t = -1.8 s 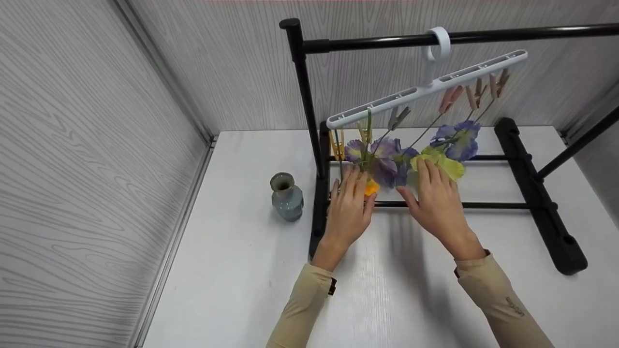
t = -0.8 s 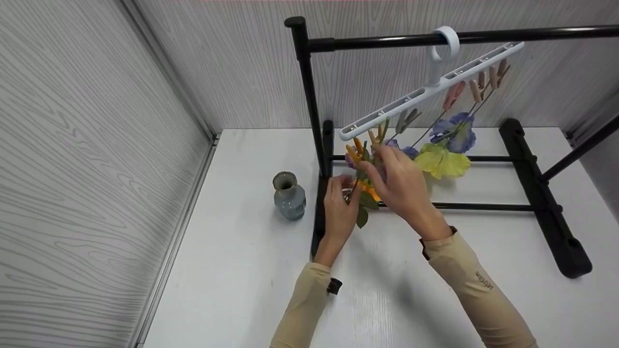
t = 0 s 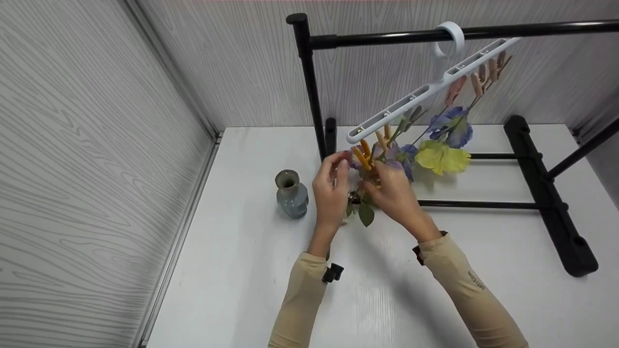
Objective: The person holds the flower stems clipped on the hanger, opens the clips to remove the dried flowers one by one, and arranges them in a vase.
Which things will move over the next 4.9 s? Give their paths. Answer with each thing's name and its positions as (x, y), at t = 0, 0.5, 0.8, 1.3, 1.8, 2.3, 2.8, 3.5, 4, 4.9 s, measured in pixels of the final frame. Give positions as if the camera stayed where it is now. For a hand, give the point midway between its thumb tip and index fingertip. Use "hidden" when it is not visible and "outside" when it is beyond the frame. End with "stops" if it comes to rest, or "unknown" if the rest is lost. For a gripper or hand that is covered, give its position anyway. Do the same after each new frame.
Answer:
white rose with leafy stem: (360, 205) (360, 208) (357, 211) (350, 215) (349, 221) (357, 225) (400, 208) (415, 185) (411, 188) (408, 195)
left hand: (343, 154) (357, 145) (356, 142) (345, 134) (348, 135) (345, 131) (343, 127) (319, 126) (383, 170) (380, 189)
right hand: (359, 170) (352, 188) (347, 196) (344, 204) (343, 213) (350, 220) (393, 207) (423, 183) (423, 178) (413, 184)

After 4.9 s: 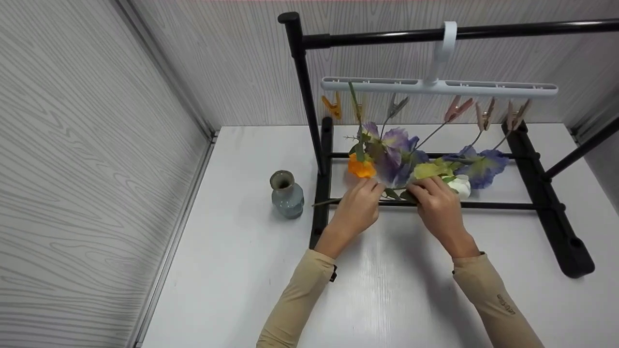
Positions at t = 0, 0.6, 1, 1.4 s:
white rose with leafy stem: (401, 194) (400, 188) (390, 172) (364, 154)
left hand: (374, 188) (370, 185) (363, 182) (345, 176)
right hand: (407, 183) (406, 180) (417, 170) (416, 175)

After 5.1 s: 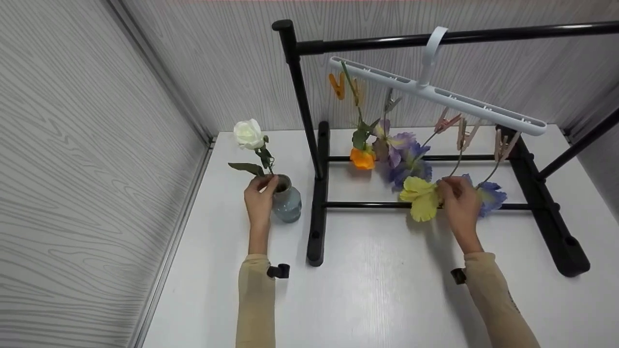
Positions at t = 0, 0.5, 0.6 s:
left hand: (271, 172) (258, 174) (257, 176)

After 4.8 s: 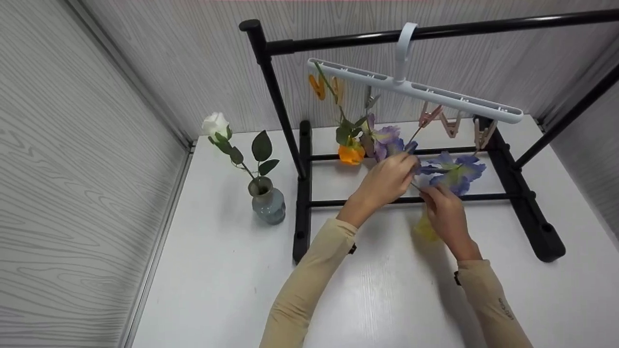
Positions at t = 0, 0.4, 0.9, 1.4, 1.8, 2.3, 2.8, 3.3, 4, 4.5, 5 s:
yellow iris flower: (427, 225) (457, 193) (450, 187) (429, 174) (395, 161) (344, 140) (305, 119) (253, 107) (155, 106) (161, 113) (205, 123)
left hand: (410, 164) (399, 178) (392, 186) (389, 197) (371, 193) (331, 178) (298, 166) (263, 158) (198, 143) (202, 147) (227, 158)
right hand: (417, 188) (411, 184) (401, 187) (396, 190) (397, 185) (399, 187) (398, 189) (399, 191) (400, 192) (404, 192) (423, 183)

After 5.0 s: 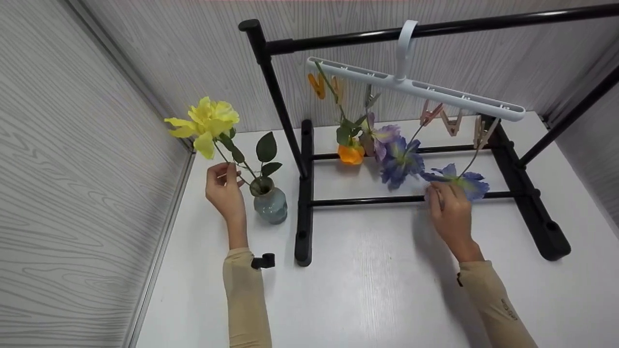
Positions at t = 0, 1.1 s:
yellow iris flower: (206, 124) (245, 146)
blue iris flower: (461, 183) (435, 193)
left hand: (228, 159) (251, 176)
right hand: (426, 182) (449, 171)

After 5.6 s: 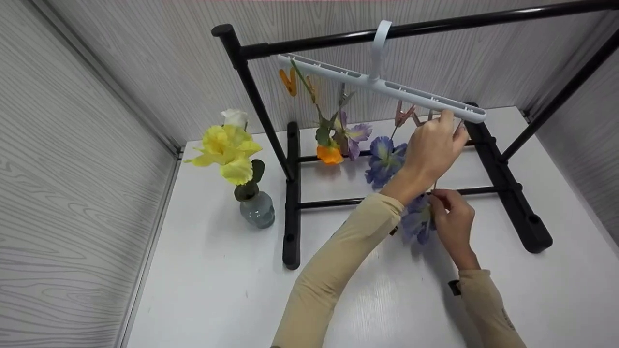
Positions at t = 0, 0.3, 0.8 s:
blue iris flower: (419, 221) (419, 230) (414, 235)
right hand: (428, 190) (423, 195) (415, 199)

